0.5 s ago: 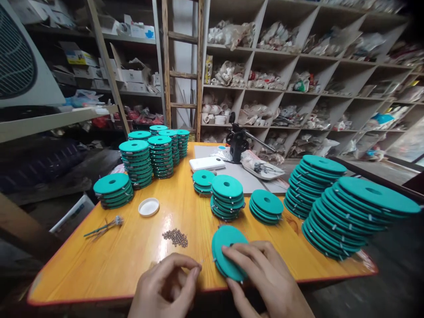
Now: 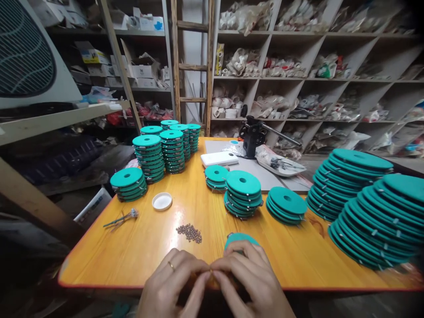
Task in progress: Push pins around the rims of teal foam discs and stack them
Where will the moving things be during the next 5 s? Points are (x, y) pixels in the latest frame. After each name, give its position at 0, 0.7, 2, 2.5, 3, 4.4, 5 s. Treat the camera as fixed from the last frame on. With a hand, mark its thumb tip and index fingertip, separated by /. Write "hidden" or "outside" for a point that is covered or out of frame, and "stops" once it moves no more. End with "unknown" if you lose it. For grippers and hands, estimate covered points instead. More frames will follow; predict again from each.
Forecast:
right hand: (223, 268)/(215, 274) (222, 267)/(216, 274) (231, 256)/(230, 263) (231, 257)/(229, 265) (227, 266)/(220, 261) (237, 260)/(235, 268) (238, 258)/(234, 264)

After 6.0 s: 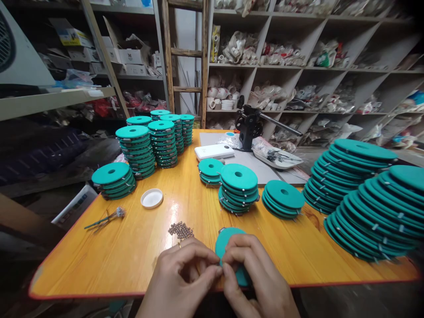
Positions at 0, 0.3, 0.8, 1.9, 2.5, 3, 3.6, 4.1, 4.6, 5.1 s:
teal foam disc: (235, 253) (234, 250) (235, 254) (241, 257) (242, 253) (235, 238) (235, 239) (233, 238) (229, 235) (229, 233)
left hand: (217, 264)/(220, 271) (215, 265)/(218, 274) (216, 272)/(220, 289) (205, 277)/(218, 289) (223, 260)/(238, 271) (231, 234)/(244, 240) (228, 229)/(237, 236) (228, 227)/(236, 233) (225, 236)/(229, 246) (223, 234)/(224, 243)
right hand: (232, 264)/(227, 272) (232, 268)/(222, 278) (232, 272)/(223, 281) (244, 284)/(253, 246) (257, 272)/(248, 237) (265, 252)/(246, 241) (267, 255)/(250, 245) (252, 256)/(242, 241) (246, 264)/(238, 239) (240, 262)/(233, 234)

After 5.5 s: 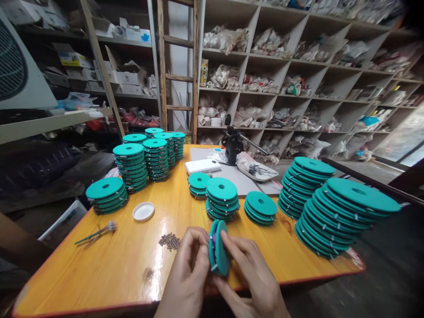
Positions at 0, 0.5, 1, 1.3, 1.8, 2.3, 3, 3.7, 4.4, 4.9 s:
teal foam disc: (218, 248) (274, 196) (261, 199) stops
teal foam disc: (222, 189) (222, 189) (222, 189) (222, 189) (224, 224) (225, 265) (223, 260) (223, 261) (223, 262) (221, 265)
left hand: (208, 239)/(209, 250) (187, 232)/(182, 227) (148, 233)/(144, 226) (157, 234)/(151, 229) (202, 248)/(207, 264) (188, 277)/(192, 291) (161, 245)/(155, 249) unknown
right hand: (224, 269)/(224, 235) (285, 213)/(274, 201) (270, 210)/(267, 207) (231, 199)/(225, 189) (227, 244)/(218, 231) (221, 284)/(214, 269) (203, 269)/(198, 281) unknown

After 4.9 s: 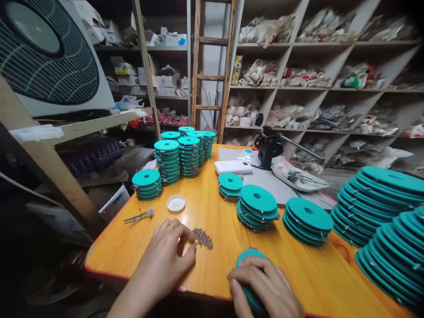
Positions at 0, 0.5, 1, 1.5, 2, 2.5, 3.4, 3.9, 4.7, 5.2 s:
left hand: (189, 242)/(191, 246) (196, 242)/(196, 251) (230, 257)/(228, 260) (230, 263)/(228, 267) (230, 263)/(228, 268) (229, 262)/(229, 268) (234, 273)/(231, 277) (227, 261)/(212, 268) (234, 277)/(241, 282) (233, 277)/(236, 287)

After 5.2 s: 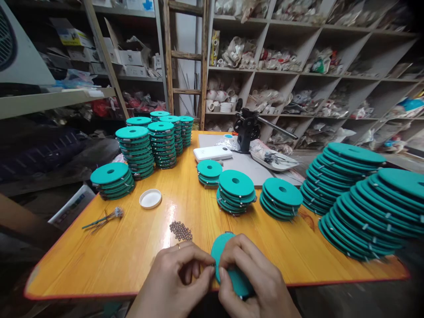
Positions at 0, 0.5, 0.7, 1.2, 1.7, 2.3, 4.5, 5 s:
teal foam disc: (232, 262) (232, 262) (232, 262) (236, 265) (248, 265) (239, 259) hidden (228, 260)
left hand: (211, 268)/(215, 276) (210, 264)/(216, 271) (208, 268)/(212, 278) (203, 267)/(207, 283) (233, 285)/(248, 297) (231, 252)/(247, 259) unknown
right hand: (227, 269)/(228, 280) (227, 263)/(220, 276) (229, 264)/(217, 273) (230, 294)/(235, 249) (258, 294)/(257, 237) (266, 267)/(248, 248) unknown

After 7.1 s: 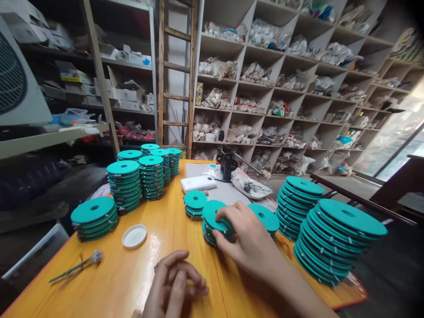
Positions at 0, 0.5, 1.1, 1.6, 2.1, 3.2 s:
teal foam disc: (218, 216) (225, 278) (214, 289) (213, 285) (214, 282) (212, 286)
right hand: (219, 230)/(217, 226) (237, 307)/(223, 294) (202, 315)/outside (198, 309)/(194, 317) (200, 308)/(196, 317) (206, 315)/outside

